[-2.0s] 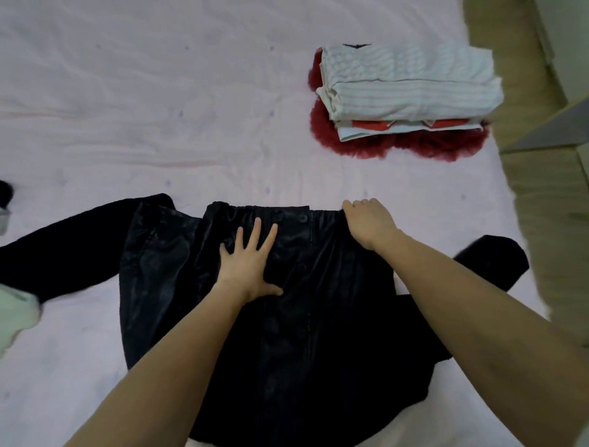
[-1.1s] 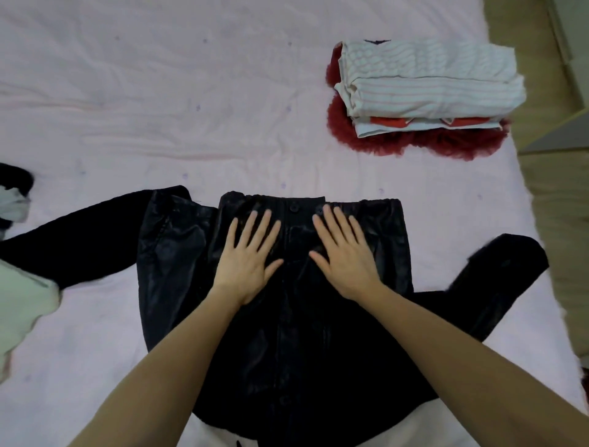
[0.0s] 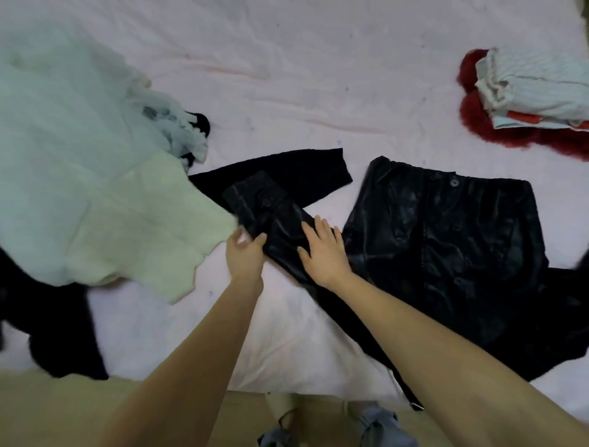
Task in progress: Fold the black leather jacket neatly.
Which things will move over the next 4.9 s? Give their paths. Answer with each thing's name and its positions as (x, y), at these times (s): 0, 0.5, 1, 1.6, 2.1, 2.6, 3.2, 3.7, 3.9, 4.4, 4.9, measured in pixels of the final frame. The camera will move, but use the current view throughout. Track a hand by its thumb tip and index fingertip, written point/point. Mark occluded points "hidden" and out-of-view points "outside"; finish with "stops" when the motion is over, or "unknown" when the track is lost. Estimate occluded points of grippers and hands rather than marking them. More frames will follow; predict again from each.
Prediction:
black leather jacket: (437, 277) (430, 270) (423, 257) (427, 280) (440, 278) (433, 281) (460, 266) (494, 272) (501, 275) (489, 274) (476, 273)
left hand: (264, 234)/(247, 229) (250, 180)/(242, 191) (280, 191)/(255, 193) (419, 218)/(404, 177) (361, 288)/(384, 246) (391, 288)/(374, 255) (542, 284)/(531, 265) outside/(584, 268) outside/(581, 275) (586, 366)/(583, 296) (584, 351)/(562, 290)
right hand: (300, 243)/(306, 218) (300, 241)/(310, 217) (303, 247)/(324, 223) (451, 203)/(416, 202) (424, 189)/(424, 176) (385, 214)/(395, 191) outside outside outside outside outside

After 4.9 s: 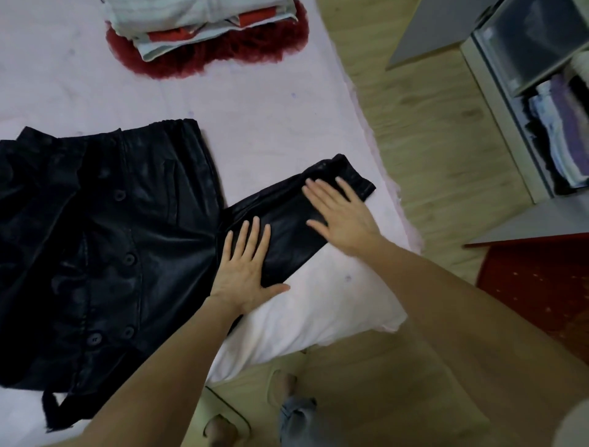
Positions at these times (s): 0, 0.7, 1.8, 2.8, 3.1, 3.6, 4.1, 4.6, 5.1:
black leather jacket: (115, 258) (104, 268) (94, 248) (102, 270) (111, 270) (97, 278) (109, 277) (107, 279) (120, 268)
left hand: (290, 281)/(264, 224) (258, 263)/(239, 231) (132, 253)/(125, 268) (55, 318)/(57, 291) (61, 279)/(75, 247) (30, 259)/outside (66, 248)/(84, 231) (48, 214)/outside (98, 222)/(89, 186)
right hand: (309, 219)/(309, 190) (259, 179)/(261, 183) (151, 137)/(154, 138) (152, 292)/(159, 247) (145, 234)/(147, 191) (133, 226)/(121, 199) (124, 233)/(108, 195) (105, 202)/(93, 173) (128, 245)/(134, 212)

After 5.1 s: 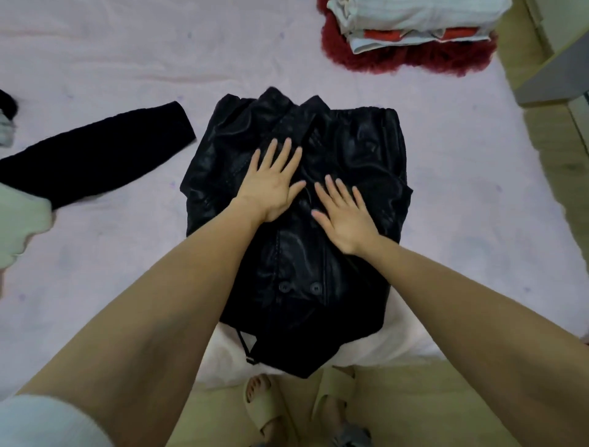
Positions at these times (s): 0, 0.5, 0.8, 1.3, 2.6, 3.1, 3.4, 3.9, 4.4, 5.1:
black leather jacket: (299, 230) (290, 243) (289, 249) (294, 253) (307, 315) (296, 280) (301, 281) (302, 304) (302, 317) (307, 252)
left hand: (302, 182)/(297, 149) (206, 320)/(209, 260) (224, 287)/(237, 251) (215, 301)/(251, 270) (227, 321)/(210, 351) (259, 355)/(244, 292) (265, 384)/(256, 312) (250, 402)/(266, 374) (229, 313)/(227, 313) (286, 247)/(284, 209)
right hand: (316, 210)/(321, 182) (385, 318)/(376, 264) (369, 321)/(357, 271) (386, 313)/(350, 279) (388, 296)/(403, 318) (366, 287)/(379, 277) (373, 343)/(375, 336) (395, 370)/(357, 340) (388, 298)/(392, 297) (336, 231)/(337, 194)

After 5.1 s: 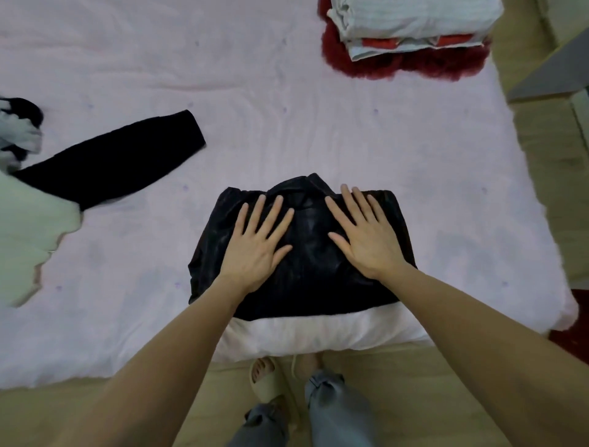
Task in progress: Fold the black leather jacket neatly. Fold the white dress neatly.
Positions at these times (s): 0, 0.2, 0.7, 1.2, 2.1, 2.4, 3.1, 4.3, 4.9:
black leather jacket: (306, 251) (308, 247) (311, 250) (314, 263) (429, 133) (425, 140) (428, 119) stops
white sleeveless tulle dress: (28, 226) (28, 226) (28, 226) (28, 226) (28, 226) (28, 226) (28, 226) outside hidden
left hand: (289, 244)/(286, 210) (293, 227)/(291, 197) (300, 197)/(270, 202) (303, 203)/(283, 207) (433, 73)/(415, 57) (418, 112)/(409, 90) (153, 170)/(154, 166) outside unknown
right hand: (333, 230)/(334, 197) (346, 215)/(350, 191) (326, 200)/(342, 201) (329, 215)/(333, 219) (447, 75)/(451, 64) (426, 104)/(425, 86) (229, 137)/(240, 149) outside unknown

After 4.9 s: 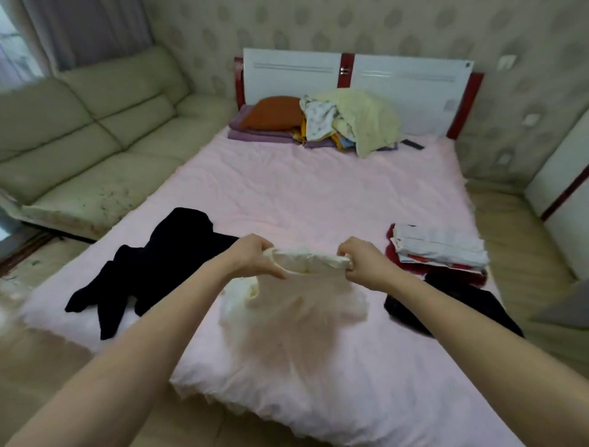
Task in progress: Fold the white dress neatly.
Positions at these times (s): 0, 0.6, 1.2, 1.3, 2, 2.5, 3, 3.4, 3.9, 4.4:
white sleeveless tulle dress: (294, 300) (337, 444) outside outside (305, 396) (324, 309) (330, 290) (331, 291) (331, 301) (326, 307)
left hand: (286, 273)/(269, 269) (282, 388)/(269, 377) (290, 406)/(286, 409) (297, 381)/(293, 387) (273, 316)/(291, 294) (304, 245)/(309, 242) (311, 237)/(314, 232) (314, 237)/(316, 233) (326, 250)/(321, 238) (336, 298)/(339, 286)
right hand: (351, 269)/(339, 261) (418, 411)/(414, 416) outside outside (363, 314)/(357, 314) (353, 249)/(351, 252) (349, 240)/(345, 240) (349, 241)/(349, 242) (338, 246)/(345, 240) (361, 310)/(369, 315)

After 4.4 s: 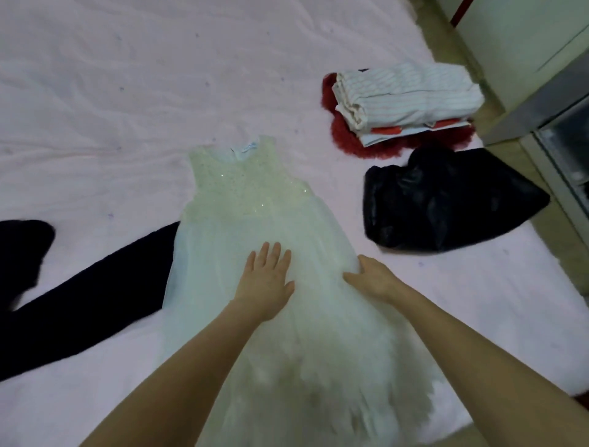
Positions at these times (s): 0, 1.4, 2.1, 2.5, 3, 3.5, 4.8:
white sleeveless tulle dress: (276, 281) (304, 320) (308, 319) (311, 321) (300, 320) (294, 315) (308, 310)
left hand: (293, 275)/(287, 245) (382, 314)/(385, 323) (399, 379)/(397, 341) (434, 375)/(398, 324) (340, 344)/(369, 341) (375, 352)/(359, 318) (425, 329)/(410, 333)
right hand: (340, 271)/(350, 269) (457, 329)/(453, 329) (474, 361)/(467, 355) (419, 338)/(427, 296) (439, 331)/(427, 327) (440, 334)/(427, 323) (417, 348)/(430, 327)

